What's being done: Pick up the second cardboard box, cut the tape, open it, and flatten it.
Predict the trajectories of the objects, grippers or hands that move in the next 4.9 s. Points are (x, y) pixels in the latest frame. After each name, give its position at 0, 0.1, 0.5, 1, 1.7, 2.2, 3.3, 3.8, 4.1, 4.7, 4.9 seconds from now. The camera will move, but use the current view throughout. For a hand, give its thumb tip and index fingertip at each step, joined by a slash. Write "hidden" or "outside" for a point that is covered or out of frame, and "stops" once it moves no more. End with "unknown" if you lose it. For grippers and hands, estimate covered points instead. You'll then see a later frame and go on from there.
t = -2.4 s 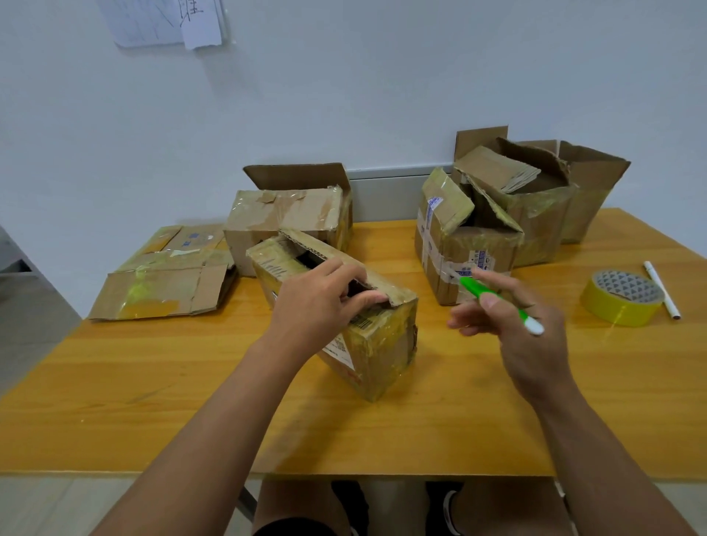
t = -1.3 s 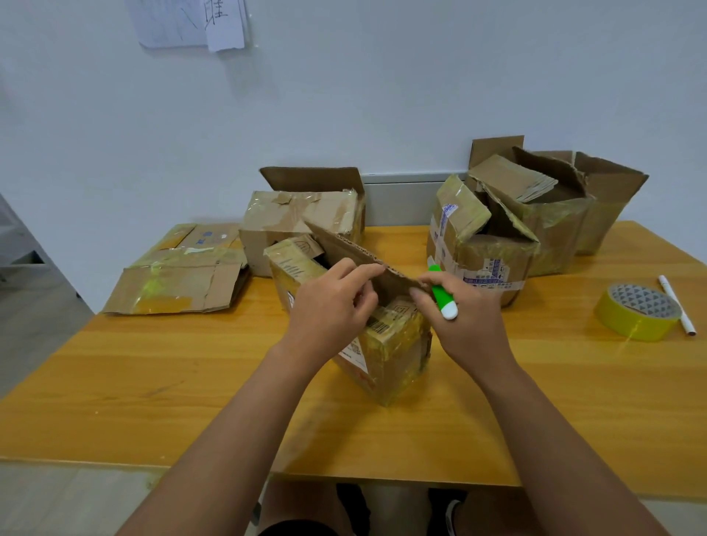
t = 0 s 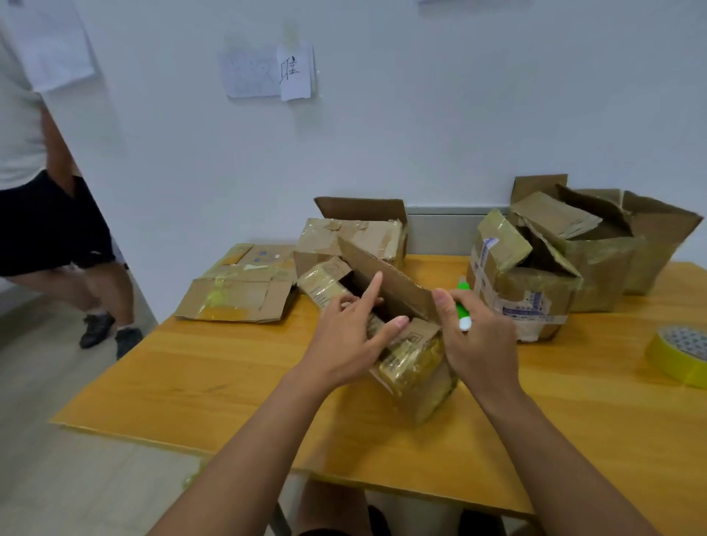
cardboard box with red print: (381, 329) (379, 331) (373, 312) (366, 328) (364, 322) (359, 322) (341, 329) (364, 353) (341, 377) stops
green and white utility knife: (463, 306) (463, 304) (459, 279) (454, 308) (441, 324) (441, 321) (420, 325) (445, 311) (427, 338) (436, 349) (432, 353)
left hand: (404, 315)/(380, 269) (395, 317)/(382, 289) (375, 334)/(359, 329) (395, 364)/(385, 349) (401, 390)/(422, 369) (315, 331)/(258, 321) (266, 320)/(265, 322) (287, 314)/(261, 302) (379, 342)/(359, 316) (404, 371)/(353, 319) (393, 381)/(353, 322)
right hand: (440, 294)/(437, 295) (440, 291)/(439, 295) (433, 280)/(437, 287) (434, 303)/(435, 307) (398, 345)/(421, 326) (417, 353)/(416, 322) (412, 352)/(406, 339) (401, 337)/(428, 320) (381, 346)/(409, 347) (401, 343)/(418, 347) (404, 371)/(417, 363)

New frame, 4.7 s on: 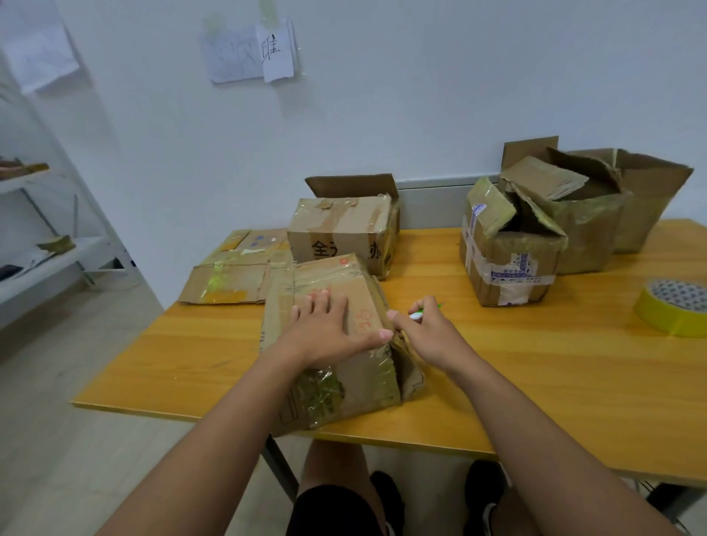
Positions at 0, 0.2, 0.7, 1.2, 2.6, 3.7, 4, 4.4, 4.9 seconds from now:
cardboard box with red print: (334, 345) (331, 342) (313, 336) (316, 334) (313, 337) (332, 353) (334, 346) (335, 344) (331, 341)
green and white utility knife: (423, 313) (419, 317) (411, 320) (422, 315) (438, 286) (400, 320) (400, 324) (405, 316) (410, 300)
left hand: (390, 333)/(344, 291) (380, 343)/(344, 293) (361, 350)/(366, 307) (376, 340)/(358, 302) (341, 337)/(352, 316) (336, 363)/(337, 330) (336, 358)/(314, 326) (333, 357)/(314, 318) (328, 350)/(307, 313)
right hand: (389, 309)/(406, 313) (393, 336)/(406, 327) (383, 346)/(394, 334) (399, 321)/(402, 307) (412, 309)/(424, 285) (374, 341)/(394, 325) (365, 346)/(394, 320) (368, 332)/(401, 303) (369, 331)/(407, 292)

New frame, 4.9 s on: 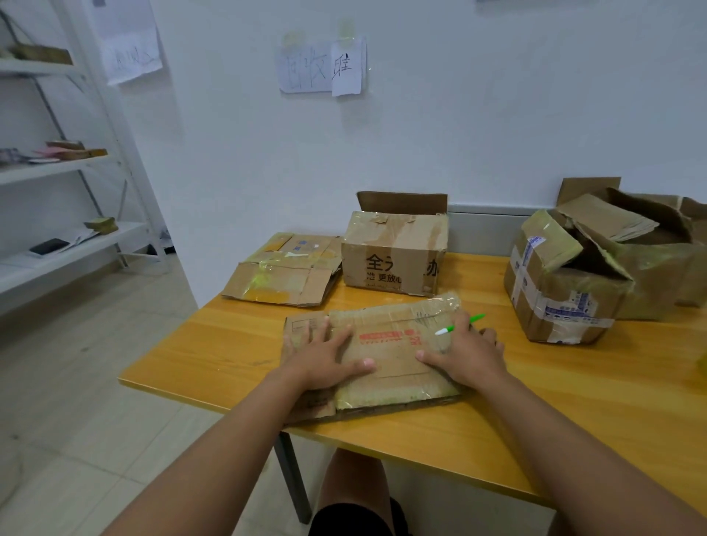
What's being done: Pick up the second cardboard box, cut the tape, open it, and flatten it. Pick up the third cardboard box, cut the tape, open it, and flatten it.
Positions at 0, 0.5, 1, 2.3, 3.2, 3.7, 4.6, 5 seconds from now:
cardboard box with red print: (376, 356) (319, 355) (256, 283) (291, 264) (284, 261) stops
green and white utility knife: (460, 325) (406, 262) (294, 288) (350, 287) (459, 266) (480, 263) (515, 233) (497, 239)
cardboard box with black Chinese characters: (395, 248) (395, 248) (395, 248) (395, 248) (404, 245) (411, 245) (424, 250) (427, 255)
left hand: (374, 364)/(352, 324) (317, 321)/(284, 279) (241, 290)/(195, 263) (306, 274)/(291, 260) (407, 253)/(404, 234) (407, 239)/(405, 225) (418, 243)/(397, 201) (432, 254)/(392, 204)
right hand: (415, 351)/(456, 317) (392, 282)/(394, 254) (278, 308)/(280, 273) (337, 297)/(341, 284) (433, 276)/(451, 262) (439, 283)/(467, 249) (476, 239)/(500, 230) (462, 260)/(480, 221)

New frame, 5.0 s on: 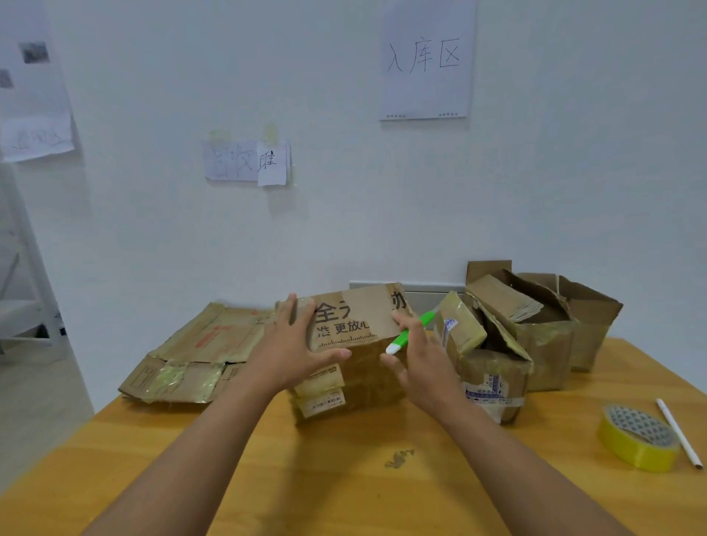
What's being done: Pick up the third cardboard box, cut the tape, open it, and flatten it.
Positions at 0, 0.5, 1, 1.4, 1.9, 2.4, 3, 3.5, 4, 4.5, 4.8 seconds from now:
green and white utility knife: (411, 332) (405, 332) (422, 358) (422, 333) (379, 328) (385, 342) (363, 373) (357, 365) (354, 370) stops
cardboard box with black Chinese characters: (348, 348) (346, 375) (347, 374) (348, 345) (333, 364) (333, 363) (339, 359) (342, 355) stops
left hand: (351, 351)/(312, 296) (347, 344)/(331, 325) (339, 352)/(334, 326) (308, 347)/(294, 329) (299, 384)/(269, 366) (326, 343)/(315, 322) (329, 340)/(322, 318) (324, 331)/(322, 313) stops
right hand: (381, 354)/(394, 313) (381, 349)/(397, 306) (386, 371)/(417, 332) (384, 343)/(410, 326) (363, 354)/(366, 321) (357, 356)/(370, 319) (342, 378)/(352, 351) (335, 365)/(348, 336) (346, 373)/(350, 347) stops

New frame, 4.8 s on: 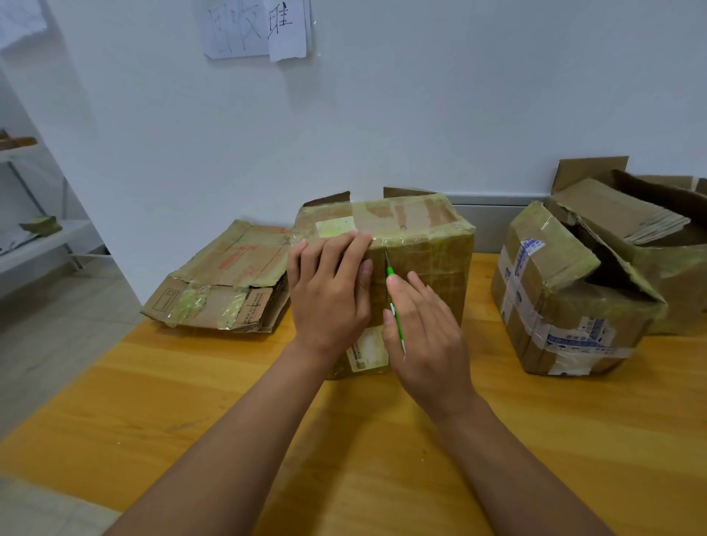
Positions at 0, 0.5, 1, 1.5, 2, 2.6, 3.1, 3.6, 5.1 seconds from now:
green and white utility knife: (394, 305) (398, 316) (401, 312) (394, 305) (397, 315) (391, 319) (391, 337) (396, 357) (412, 290)
cardboard box with black Chinese characters: (382, 282) (383, 282) (382, 283) (381, 285) (382, 285) (382, 285) (383, 286) (382, 286) (391, 247)
right hand: (390, 308)/(394, 277) (395, 315)/(398, 286) (390, 316)/(392, 281) (393, 292)/(383, 310) (396, 318)/(403, 330) (390, 321)/(397, 337) (391, 342)/(398, 342) (374, 355)/(377, 349) (404, 288)/(401, 268)

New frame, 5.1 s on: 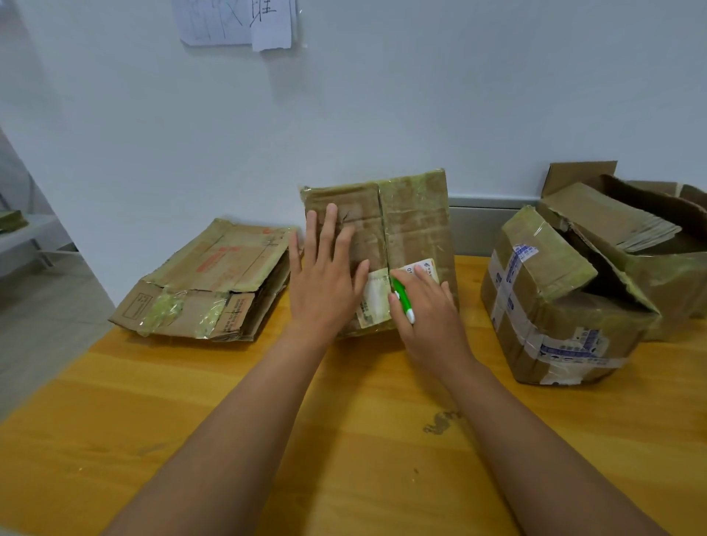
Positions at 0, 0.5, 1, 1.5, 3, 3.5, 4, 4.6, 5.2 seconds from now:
green and white utility knife: (402, 298) (400, 304) (404, 304) (406, 318) (424, 238) (427, 240) (411, 237) (399, 216) (369, 204)
cardboard box with black Chinese characters: (380, 252) (376, 239) (376, 238) (374, 237) (380, 269) (381, 275) (370, 280) (364, 286) (371, 289)
left hand: (364, 260)/(346, 223) (361, 259)/(344, 230) (366, 269)/(345, 235) (364, 263)/(343, 228) (380, 258)/(343, 222) (371, 254)/(343, 219) (359, 250)/(325, 209) (349, 258)/(317, 217) (345, 270)/(313, 218)
right hand: (394, 296)/(390, 274) (392, 300)/(391, 284) (392, 298)/(392, 286) (395, 310)/(394, 301) (411, 238)/(409, 201) (412, 243)/(407, 205) (394, 242)/(393, 205) (374, 213)/(362, 203) (347, 196)/(354, 204)

